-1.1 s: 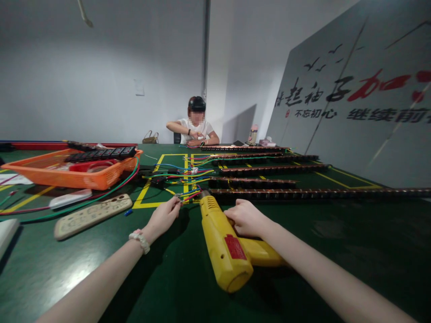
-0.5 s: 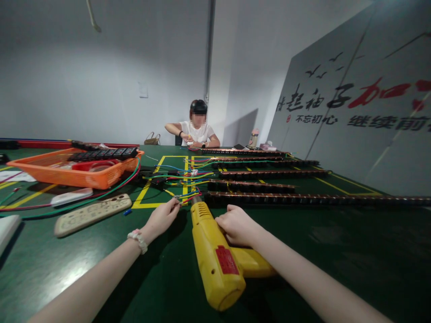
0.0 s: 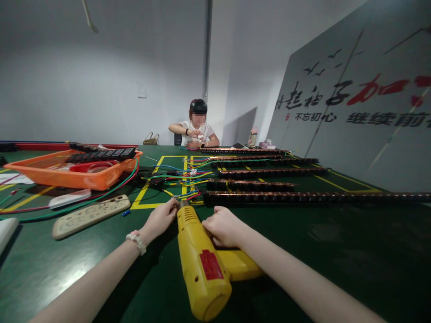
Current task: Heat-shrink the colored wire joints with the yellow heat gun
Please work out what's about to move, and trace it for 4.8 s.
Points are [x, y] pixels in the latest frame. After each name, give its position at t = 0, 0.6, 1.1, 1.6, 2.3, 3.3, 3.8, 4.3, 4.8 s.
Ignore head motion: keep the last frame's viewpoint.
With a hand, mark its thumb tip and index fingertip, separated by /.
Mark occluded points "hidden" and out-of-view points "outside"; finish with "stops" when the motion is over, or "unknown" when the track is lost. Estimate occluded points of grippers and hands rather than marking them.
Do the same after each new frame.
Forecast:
yellow heat gun: [204, 263] [205, 258] [207, 259] [208, 261] [222, 247] [219, 247] [216, 246] [210, 244] [203, 246]
right hand: [211, 236]/[209, 233] [213, 234]/[212, 231] [213, 234]/[212, 233] [213, 234]/[212, 232] [227, 225]/[225, 226] [227, 226]/[224, 225] [224, 226]/[222, 225] [219, 228]/[217, 226] [212, 230]/[210, 226]

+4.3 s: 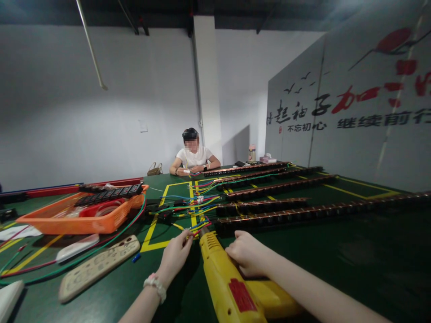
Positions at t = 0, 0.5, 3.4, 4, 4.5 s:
yellow heat gun: [232, 287] [224, 290] [247, 280] [221, 290] [241, 282]
right hand: [238, 265]/[235, 262] [230, 267]/[227, 263] [186, 259]/[183, 253] [229, 273]/[226, 265] [247, 258]/[244, 259]

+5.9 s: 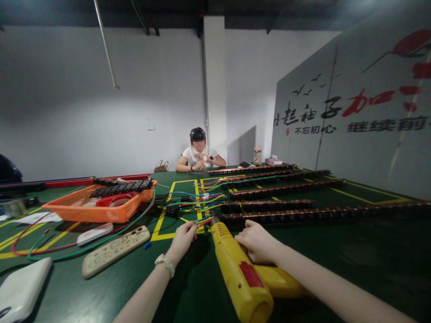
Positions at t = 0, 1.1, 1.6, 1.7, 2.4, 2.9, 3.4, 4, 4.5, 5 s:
yellow heat gun: [242, 272] [236, 279] [251, 272] [252, 272] [251, 273] [247, 274] [246, 275] [221, 282] [218, 281] [228, 275]
left hand: [198, 225]/[195, 235] [197, 225]/[195, 236] [195, 224]/[195, 234] [194, 224]/[194, 231] [191, 226]/[190, 225] [196, 229]/[192, 229] [195, 231]/[192, 225] [192, 231]/[192, 226] [191, 233]/[191, 225] [196, 230]/[192, 225]
right hand: [246, 251]/[242, 249] [238, 258]/[236, 253] [251, 245]/[249, 245] [251, 245]/[249, 245] [249, 245]/[247, 246] [249, 248]/[243, 244] [248, 249]/[244, 248] [228, 258]/[227, 253] [224, 257]/[204, 235] [235, 252]/[212, 228]

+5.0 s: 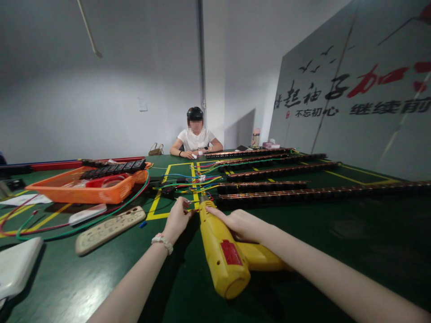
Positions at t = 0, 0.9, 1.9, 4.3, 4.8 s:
yellow heat gun: [224, 249] [221, 251] [235, 246] [219, 253] [219, 253]

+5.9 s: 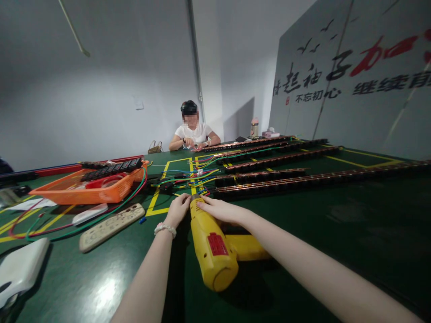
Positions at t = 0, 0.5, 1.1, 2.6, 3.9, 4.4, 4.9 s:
yellow heat gun: [213, 244] [221, 243] [204, 244] [223, 245] [233, 236] [208, 242] [204, 243]
bundle of colored wires: [201, 195] [194, 192] [197, 194] [193, 198] [193, 198] [197, 193] [198, 193]
left hand: [192, 197]/[194, 199] [189, 192]/[187, 193] [187, 191]/[186, 191] [188, 193]/[190, 192] [186, 192]/[188, 191] [186, 192]/[188, 191] [184, 192]/[184, 196]
right hand: [195, 201]/[200, 194] [201, 199]/[200, 192] [193, 201]/[191, 194] [204, 198]/[211, 215] [214, 194]/[219, 212] [193, 199]/[198, 213] [191, 199]/[198, 214]

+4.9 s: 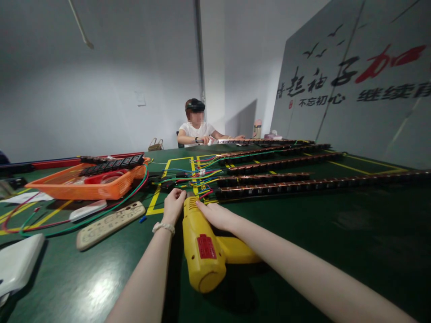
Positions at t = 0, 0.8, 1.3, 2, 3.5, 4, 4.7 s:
yellow heat gun: [204, 244] [233, 240] [210, 243] [218, 240] [206, 239] [223, 235] [216, 236]
right hand: [194, 199]/[200, 215] [219, 197]/[224, 216] [199, 199]/[204, 215] [207, 198]/[214, 215] [199, 198]/[206, 212] [214, 195]/[222, 214] [209, 196]/[213, 209]

